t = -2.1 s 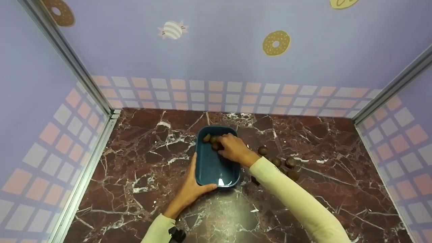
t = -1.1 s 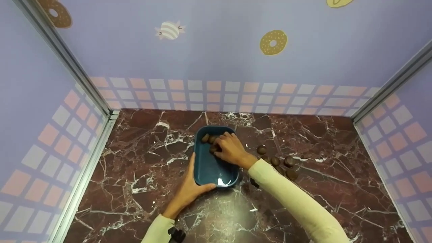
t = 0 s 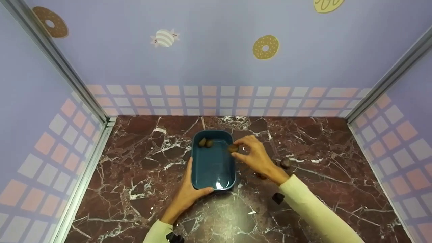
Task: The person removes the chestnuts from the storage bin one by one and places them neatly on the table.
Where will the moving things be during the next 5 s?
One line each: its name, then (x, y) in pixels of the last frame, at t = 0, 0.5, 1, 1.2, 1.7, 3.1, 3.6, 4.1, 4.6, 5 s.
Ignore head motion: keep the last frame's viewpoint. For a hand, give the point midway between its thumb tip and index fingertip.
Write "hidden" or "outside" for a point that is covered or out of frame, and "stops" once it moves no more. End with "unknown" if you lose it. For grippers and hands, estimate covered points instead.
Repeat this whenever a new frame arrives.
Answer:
brown chestnut: (233, 148) (249, 147) (262, 148) (267, 149) (272, 152) stops
right hand: (230, 147) (246, 146) (260, 148) (264, 148) (270, 150) (267, 148) (254, 143) (237, 144) (219, 145) (210, 146)

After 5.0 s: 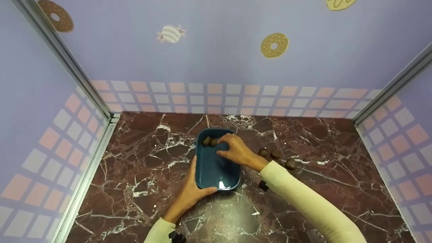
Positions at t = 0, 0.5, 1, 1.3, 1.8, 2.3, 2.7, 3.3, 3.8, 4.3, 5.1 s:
brown chestnut: (213, 142) (213, 143) (212, 144) (211, 151) (214, 153) (222, 153) (234, 152) (255, 152) (270, 151) (280, 149) (286, 152)
right hand: (215, 145) (209, 143) (209, 143) (208, 149) (210, 151) (218, 150) (230, 149) (251, 149) (266, 148) (276, 145) (283, 148)

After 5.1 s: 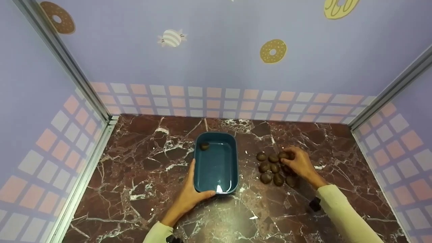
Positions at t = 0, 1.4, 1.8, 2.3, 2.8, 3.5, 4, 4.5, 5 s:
right hand: (281, 152) (259, 141) (244, 142) (228, 144) (216, 145) (202, 142) (198, 140) (200, 149) (199, 151)

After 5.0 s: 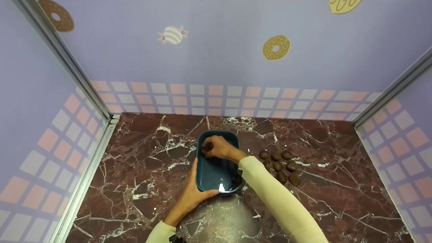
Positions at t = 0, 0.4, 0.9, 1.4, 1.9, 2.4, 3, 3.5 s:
brown chestnut: (206, 149) (211, 148) (223, 153) (233, 164) (242, 172) (254, 180) (271, 188) (279, 193)
right hand: (202, 150) (206, 148) (219, 153) (228, 163) (237, 171) (249, 177) (267, 185) (274, 190)

